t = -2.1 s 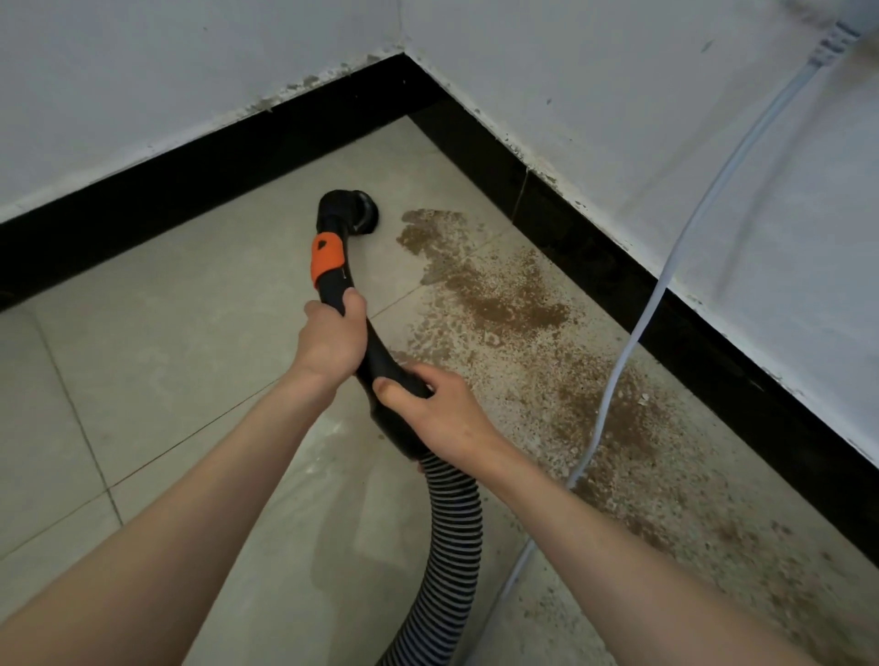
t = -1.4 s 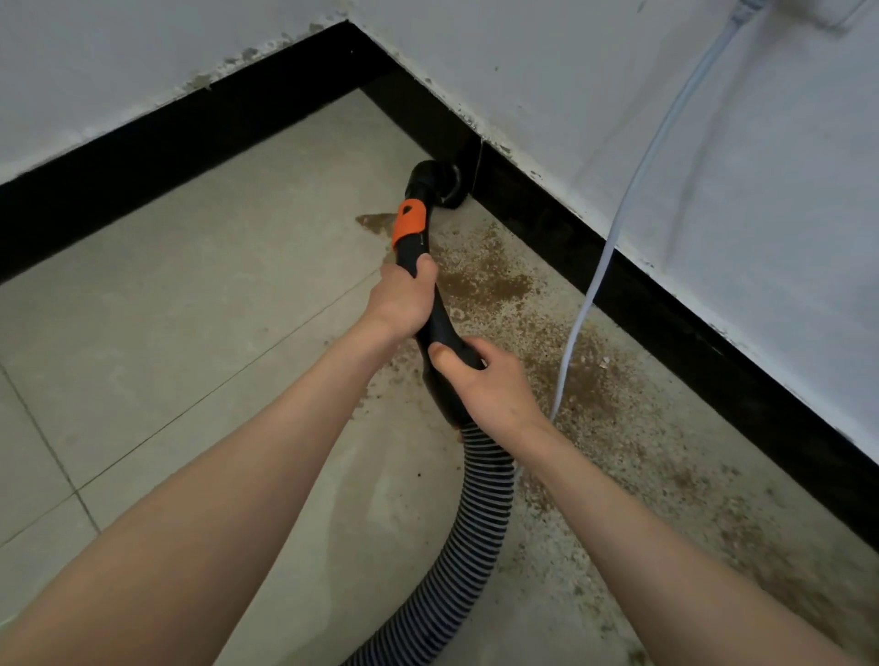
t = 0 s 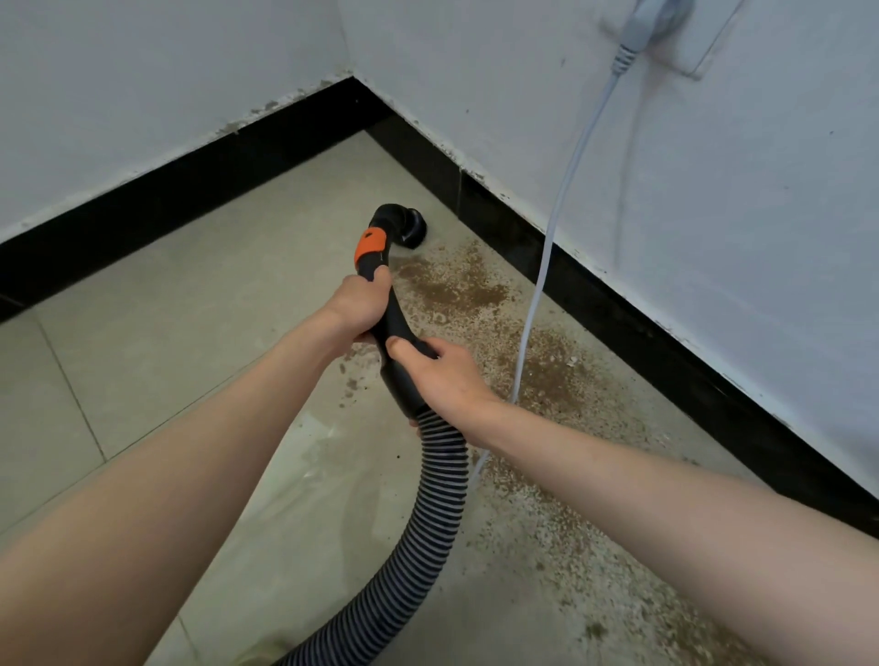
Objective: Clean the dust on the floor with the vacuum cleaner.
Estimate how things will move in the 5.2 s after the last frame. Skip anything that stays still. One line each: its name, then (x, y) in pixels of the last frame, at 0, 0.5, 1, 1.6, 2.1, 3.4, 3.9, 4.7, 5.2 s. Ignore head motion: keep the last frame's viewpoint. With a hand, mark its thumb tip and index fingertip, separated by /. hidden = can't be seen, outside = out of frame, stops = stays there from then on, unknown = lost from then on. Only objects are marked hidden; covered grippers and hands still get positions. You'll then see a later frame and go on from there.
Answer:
black vacuum hose with orange-collared handle and brush nozzle: (391, 327) (332, 380) (384, 373) (435, 333) (392, 353) (377, 532) (433, 453) (471, 383) (384, 522)
left hand: (384, 268)/(386, 294) (311, 319)/(319, 345) (365, 313)/(374, 340) (427, 277)/(432, 303) (374, 291)/(374, 317) (321, 458)/(322, 475) (389, 388)/(388, 404) (453, 317)/(456, 345) (338, 451)/(338, 466)
right hand: (383, 338)/(394, 367) (327, 403)/(341, 423) (377, 394)/(393, 419) (428, 347)/(447, 376) (384, 368)/(398, 390) (377, 568)/(377, 569) (437, 485)/(453, 494) (467, 405)/(474, 420) (391, 562)/(400, 561)

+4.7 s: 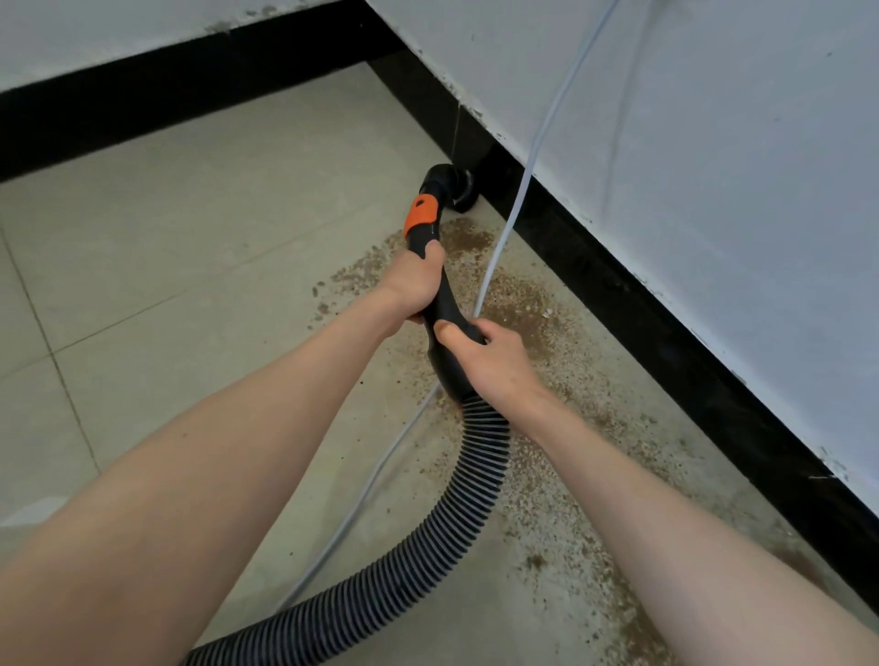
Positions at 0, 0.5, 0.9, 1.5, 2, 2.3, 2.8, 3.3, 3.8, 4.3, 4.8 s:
black vacuum hose with orange-collared handle and brush nozzle: (444, 306) (338, 425) (389, 449) (461, 338) (416, 324) (337, 452) (359, 539) (316, 467) (341, 522) (338, 525) (358, 486)
left hand: (433, 240)/(434, 273) (298, 350)/(298, 373) (341, 369)/(340, 390) (448, 268)/(441, 296) (398, 256)/(389, 278) (290, 376)/(293, 392) (320, 456)/(333, 475) (288, 387)/(283, 404) (315, 431)/(318, 452) (303, 423)/(294, 438) (345, 391)/(357, 420)
right hand: (436, 320)/(442, 341) (339, 457)/(349, 461) (392, 476)/(393, 477) (456, 354)/(462, 379) (411, 343)/(417, 364) (337, 484)/(349, 483) (365, 582)/(370, 578) (329, 501)/(337, 544) (332, 563)/(351, 628) (347, 566)/(379, 611) (346, 526)/(386, 557)

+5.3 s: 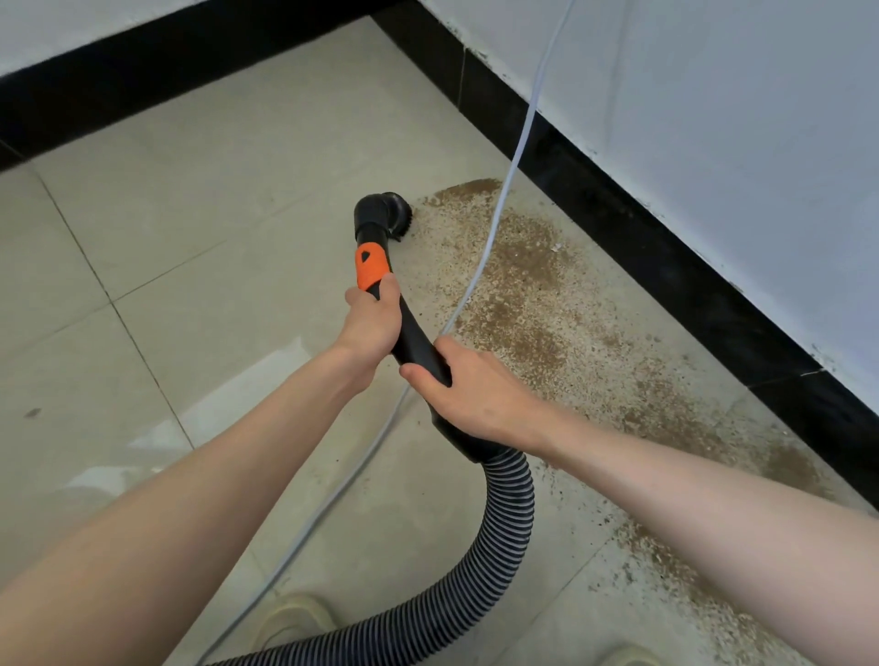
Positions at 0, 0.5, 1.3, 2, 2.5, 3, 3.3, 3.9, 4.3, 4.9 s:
black vacuum hose with orange-collared handle and brush nozzle: (416, 346) (486, 283) (501, 289) (489, 323) (504, 342) (423, 298) (400, 327) (490, 370) (520, 368) (482, 335)
left hand: (384, 273)/(371, 292) (471, 216)/(463, 240) (510, 229)/(501, 259) (496, 266)/(498, 294) (525, 265)/(529, 297) (429, 214)/(427, 247) (403, 240)/(401, 270) (505, 282)/(490, 315) (547, 286)/(532, 318) (504, 250)/(494, 284)
right hand: (399, 362)/(429, 373) (476, 286)/(494, 314) (485, 286)/(498, 312) (476, 327)/(486, 354) (500, 358)/(503, 385) (422, 305)/(430, 338) (403, 338)/(407, 362) (496, 387)/(500, 429) (526, 386)/(519, 424) (485, 352)/(493, 397)

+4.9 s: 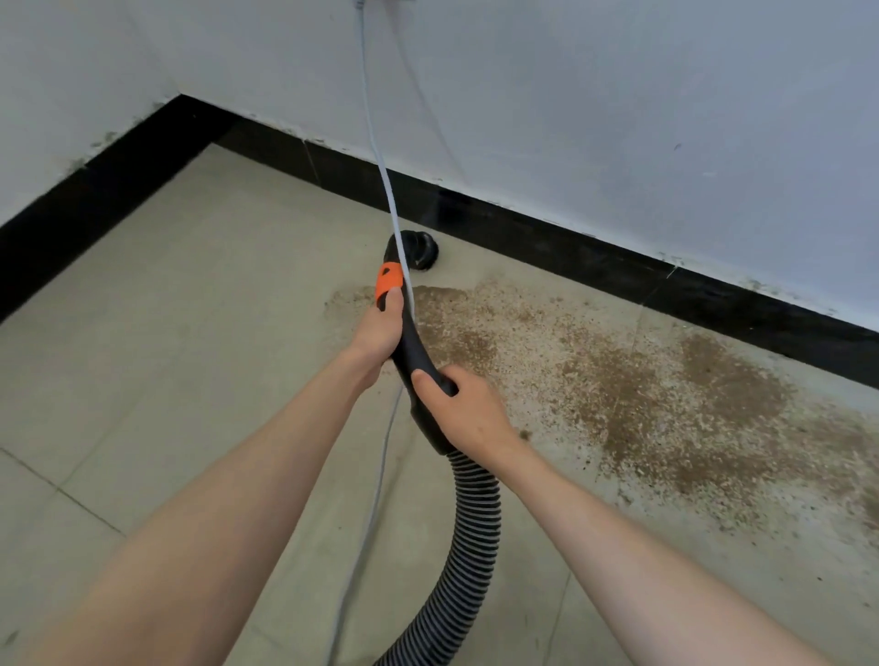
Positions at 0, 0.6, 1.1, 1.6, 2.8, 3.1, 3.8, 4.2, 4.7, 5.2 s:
black vacuum hose with orange-collared handle and brush nozzle: (412, 357) (379, 331) (428, 371) (362, 369) (410, 426) (311, 427) (405, 469) (388, 464) (277, 507) (280, 542)
left hand: (400, 283)/(408, 313) (355, 263)/(361, 294) (417, 291)/(434, 324) (339, 299)/(348, 323) (403, 340)/(411, 376) (287, 347)/(295, 375) (395, 373)/(405, 403) (383, 369)/(395, 405) (254, 409)/(272, 431) (262, 427)/(284, 454)
right hand: (416, 368)/(439, 401) (377, 336)/(398, 361) (426, 378)/(436, 398) (360, 377)/(371, 408) (404, 443)/(420, 475) (307, 445)/(329, 470) (400, 487)/(413, 510) (377, 482)/(386, 507) (268, 527)/(285, 533) (323, 462)/(317, 485)

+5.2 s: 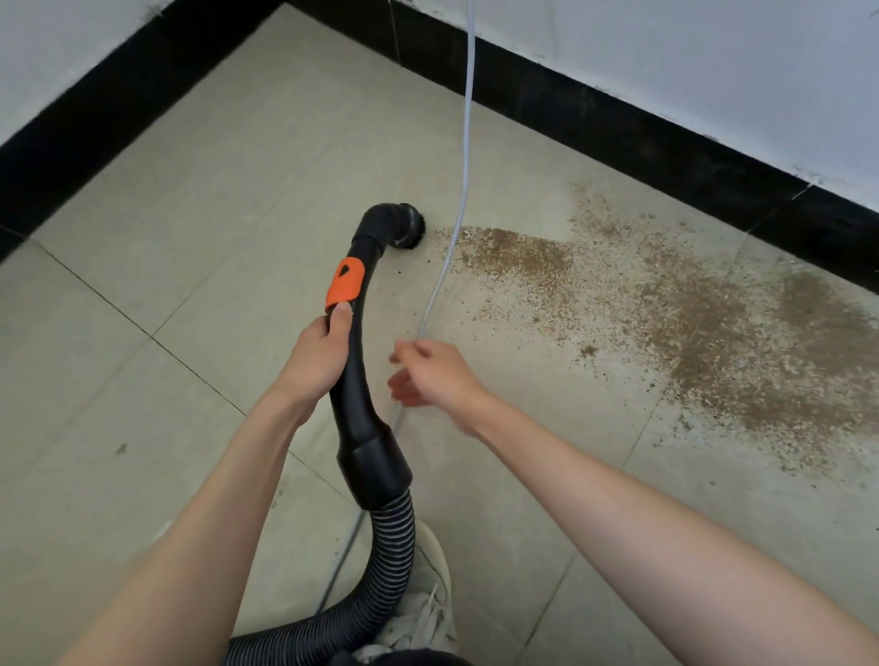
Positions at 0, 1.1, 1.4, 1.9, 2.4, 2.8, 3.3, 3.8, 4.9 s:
black vacuum hose with orange-collared handle and brush nozzle: (352, 405) (433, 388) (388, 384) (443, 329) (582, 293) (603, 322) (578, 322) (554, 372) (587, 488)
white power cord: (437, 291) (437, 291) (437, 291) (437, 291) (437, 291) (437, 291) (430, 330) (334, 353) (257, 377)
left hand: (340, 298)/(358, 329) (454, 286)/(458, 324) (394, 273)/(400, 304) (481, 165)/(449, 176) (616, 301)/(563, 315) (630, 294)/(607, 308) (401, 356)/(382, 338) (324, 389)/(319, 384) (248, 390)/(248, 389)
right hand: (395, 340)/(386, 362) (459, 255)/(465, 269) (401, 243)/(402, 258) (457, 99)/(450, 127) (566, 211)/(563, 241) (583, 215)/(578, 228) (537, 235)/(538, 250) (481, 292)/(493, 307) (469, 415)/(489, 428)

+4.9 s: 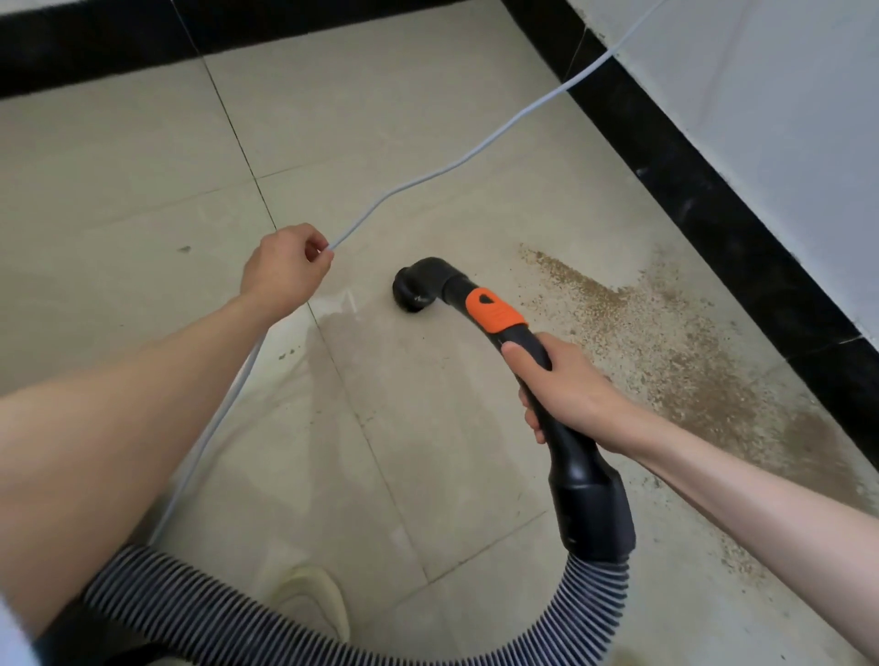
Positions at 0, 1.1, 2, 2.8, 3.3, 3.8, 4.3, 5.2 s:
black vacuum hose with orange-collared handle and brush nozzle: (571, 446) (524, 436) (624, 553) (664, 427) (640, 345) (607, 286) (674, 401) (620, 372)
white power cord: (343, 236) (331, 230) (381, 270) (412, 276) (439, 274) (472, 263) (551, 252) (551, 252)
left hand: (326, 247)/(324, 248) (315, 232)/(310, 232) (354, 271)/(346, 271) (376, 281)/(370, 279) (397, 280)/(406, 267) (437, 284)/(433, 279) (516, 297)/(514, 293) (625, 262)/(634, 281)
right hand: (504, 344)/(514, 363) (450, 345)/(461, 355) (544, 439)/(552, 444) (623, 323)/(626, 331) (617, 253)/(620, 270) (590, 206)/(590, 225) (638, 299)/(648, 323) (618, 385)/(615, 409)

